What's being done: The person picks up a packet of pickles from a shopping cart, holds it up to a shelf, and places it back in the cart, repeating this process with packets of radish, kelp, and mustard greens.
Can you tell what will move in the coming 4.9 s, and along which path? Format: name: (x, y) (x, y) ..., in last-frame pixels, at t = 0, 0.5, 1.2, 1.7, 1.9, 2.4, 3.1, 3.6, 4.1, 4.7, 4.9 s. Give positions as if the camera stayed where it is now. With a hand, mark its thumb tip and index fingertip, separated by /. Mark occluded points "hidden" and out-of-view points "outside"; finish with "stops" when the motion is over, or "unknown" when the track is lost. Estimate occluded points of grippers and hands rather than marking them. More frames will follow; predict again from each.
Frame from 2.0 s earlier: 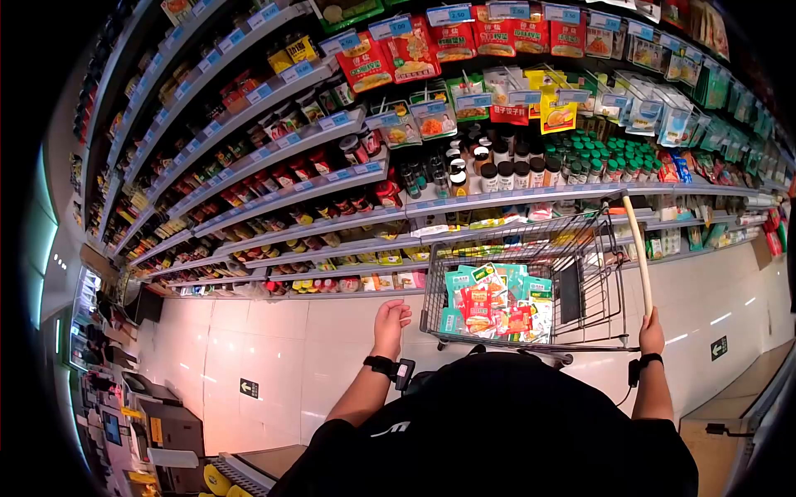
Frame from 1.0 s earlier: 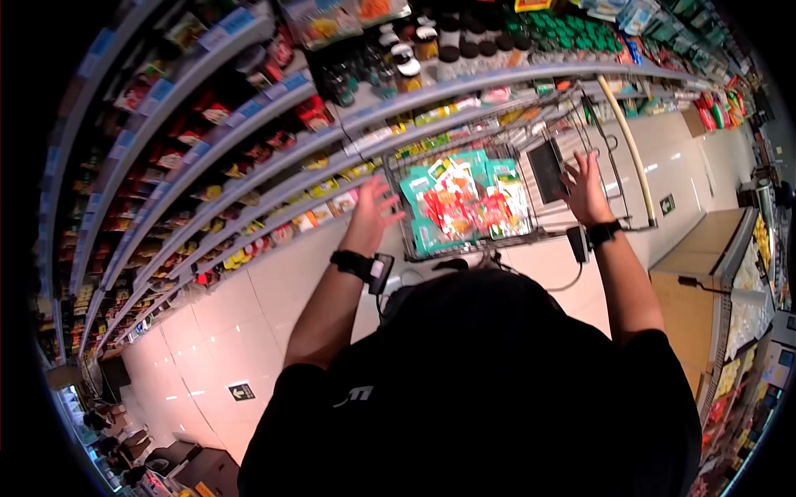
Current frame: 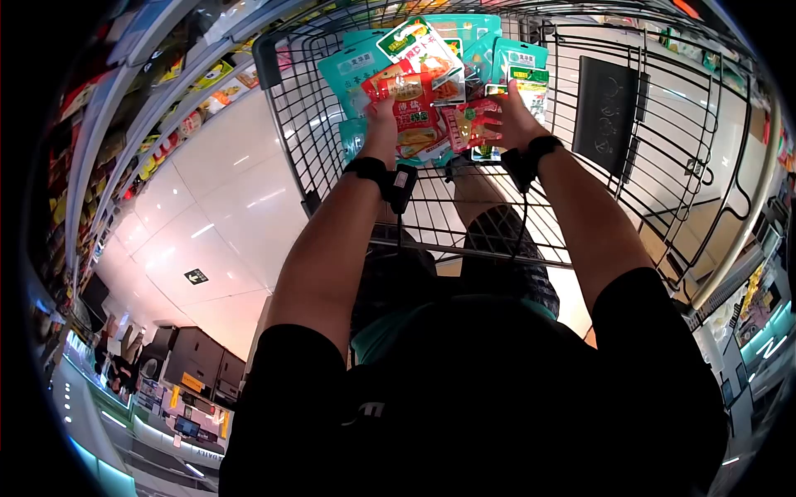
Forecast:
red spicy pickled mustard packet: (412, 109) (405, 107) (423, 185) hidden hidden hidden hidden hidden hidden hidden hidden
left hand: (387, 92)/(392, 94) (405, 99)/(407, 99) (406, 172)/(393, 136) unknown
right hand: (508, 75)/(478, 96) (430, 95)/(427, 99) (527, 202)/(482, 143) unknown

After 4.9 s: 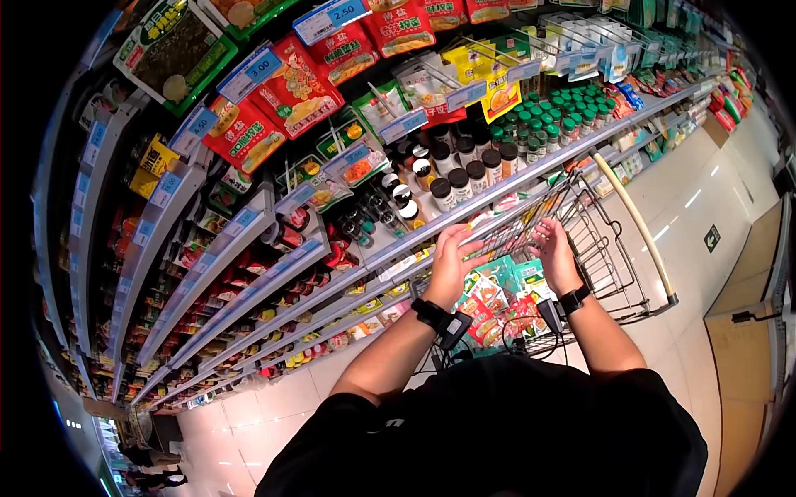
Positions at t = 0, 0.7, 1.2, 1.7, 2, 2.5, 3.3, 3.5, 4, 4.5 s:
red pickle packet with gold lettering: (520, 317) (520, 317) (520, 317) (526, 315) (524, 298) (493, 267) (319, 241) (276, 205) (305, 136) (296, 116)
left hand: (457, 229)/(464, 224) (462, 280)/(471, 290) (506, 280)/(504, 285) (526, 295)/(516, 297) (529, 292)/(518, 287) (490, 270)/(479, 254) (291, 242)/(297, 212) (231, 193)/(255, 163) (299, 135)/(278, 124) (294, 117)/(277, 110)
right hand: (558, 221)/(542, 218) (574, 269)/(562, 285) (554, 282)/(542, 296) (540, 303)/(523, 312) (532, 287)/(522, 298) (503, 257)/(505, 252) (341, 206)/(330, 183) (298, 137)/(286, 124) (304, 92)/(311, 90) (279, 71)/(283, 61)

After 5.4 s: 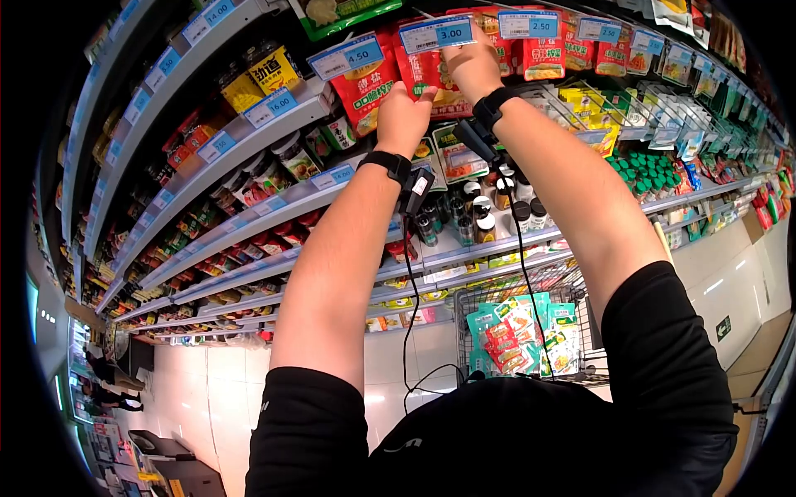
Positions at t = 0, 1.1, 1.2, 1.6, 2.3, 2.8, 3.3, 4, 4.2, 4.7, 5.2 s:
red sliced pickle packet: (501, 342) (501, 342) (501, 342) (504, 344) (511, 322) (521, 277) (586, 223) (611, 219) (601, 221) (577, 216) (655, 149)
left hand: (434, 89)/(412, 92) (486, 321)/(478, 325) (484, 325)/(479, 333) (490, 329)/(496, 332) (507, 312)/(509, 311) (515, 279)/(519, 266) (580, 216)/(586, 208) (610, 211)/(613, 207) (598, 215)/(602, 210) (572, 208)/(576, 200) (655, 141)/(653, 138)
right hand: (443, 38)/(456, 29) (545, 297)/(543, 306) (535, 303)/(534, 311) (514, 318)/(512, 325) (516, 314)/(514, 310) (548, 269)/(535, 261) (624, 208)/(600, 199) (647, 203)/(625, 196) (634, 203)/(613, 198) (610, 202)/(593, 194) (674, 130)/(664, 122)

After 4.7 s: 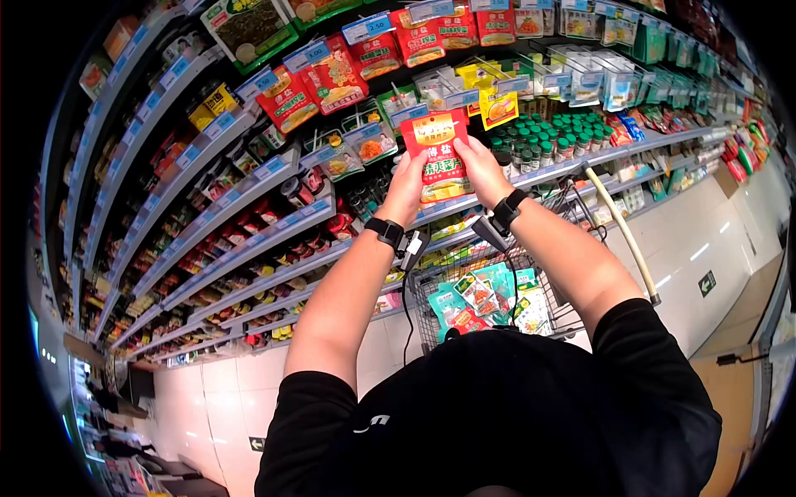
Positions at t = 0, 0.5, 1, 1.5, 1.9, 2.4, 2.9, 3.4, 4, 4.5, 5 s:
red sliced pickle packet: (439, 157) (503, 83) (536, 46) (526, 30) (526, 26) (523, 30) (527, 34) (499, 26) stops
left hand: (423, 148)/(432, 143) (494, 76)/(499, 75) (530, 37)/(529, 39) (522, 22)/(518, 22) (525, 19)/(520, 19) (521, 25)/(517, 25) (519, 23)/(515, 25) (496, 18)/(484, 23) (513, 184)/(495, 159) (462, 292)/(456, 291) (464, 316)/(466, 321)
right hand: (458, 135)/(446, 135) (512, 60)/(507, 59) (537, 19)/(534, 19) (530, 6)/(527, 4) (536, 4)/(532, 0) (535, 5)/outside (534, 4)/outside (537, 46)/(544, 33) (559, 139)/(551, 136) (507, 264)/(505, 277) (477, 298)/(476, 309)

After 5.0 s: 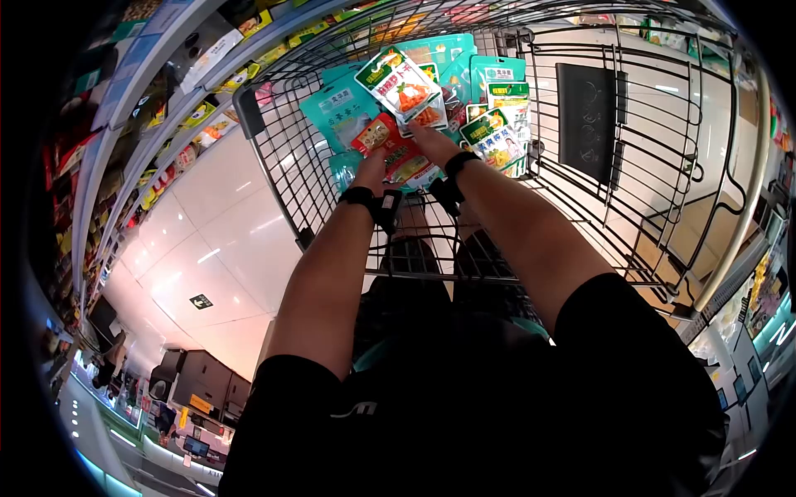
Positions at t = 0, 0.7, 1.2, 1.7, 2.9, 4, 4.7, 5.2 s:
wire shopping cart: (498, 137) (498, 137) (498, 137) (498, 137) (547, 102) (629, 129) (664, 156) (683, 152)
red sliced pickle packet: (394, 152) (400, 176) hidden hidden hidden hidden hidden hidden
left hand: (385, 145)/(389, 148) (387, 165)/(395, 166) unknown
right hand: (412, 117)/(409, 127) (418, 169)/(419, 155) unknown

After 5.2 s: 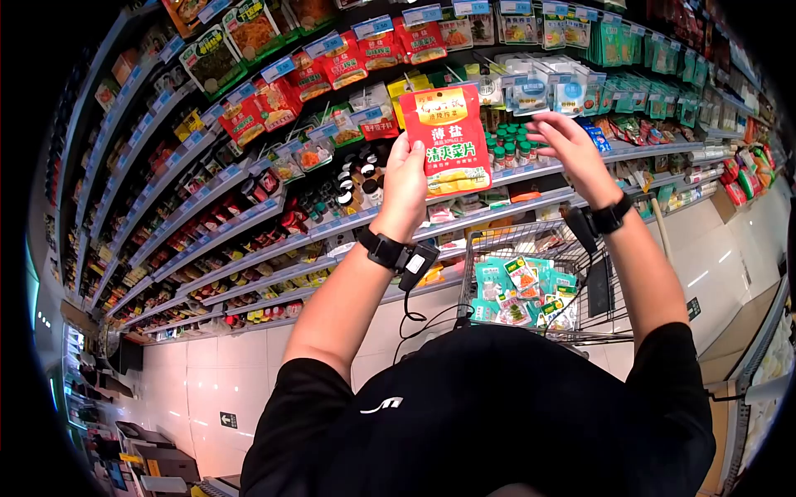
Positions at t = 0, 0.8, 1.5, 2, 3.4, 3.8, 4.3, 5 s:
wire shopping cart: (560, 280) (560, 280) (560, 280) (560, 280) (565, 272) (575, 283) (572, 289) (581, 291)
red sliced pickle packet: (446, 140) (430, 64) (435, 49) (435, 49) (420, 42) stops
left hand: (419, 135)/(428, 123) (406, 56)/(413, 50) (409, 46)/(412, 40) (406, 40)/(408, 35) (384, 202)/(391, 203) (418, 209)/(426, 210) (442, 241)/(451, 243) (439, 234)/(449, 238)
right hand: (544, 121)/(536, 115) (420, 31)/(423, 30) (430, 21)/(427, 17) (427, 17)/(425, 11) (637, 248)/(645, 248) (669, 309)/(681, 316) (677, 330)/(677, 340) (689, 325)/(683, 330)

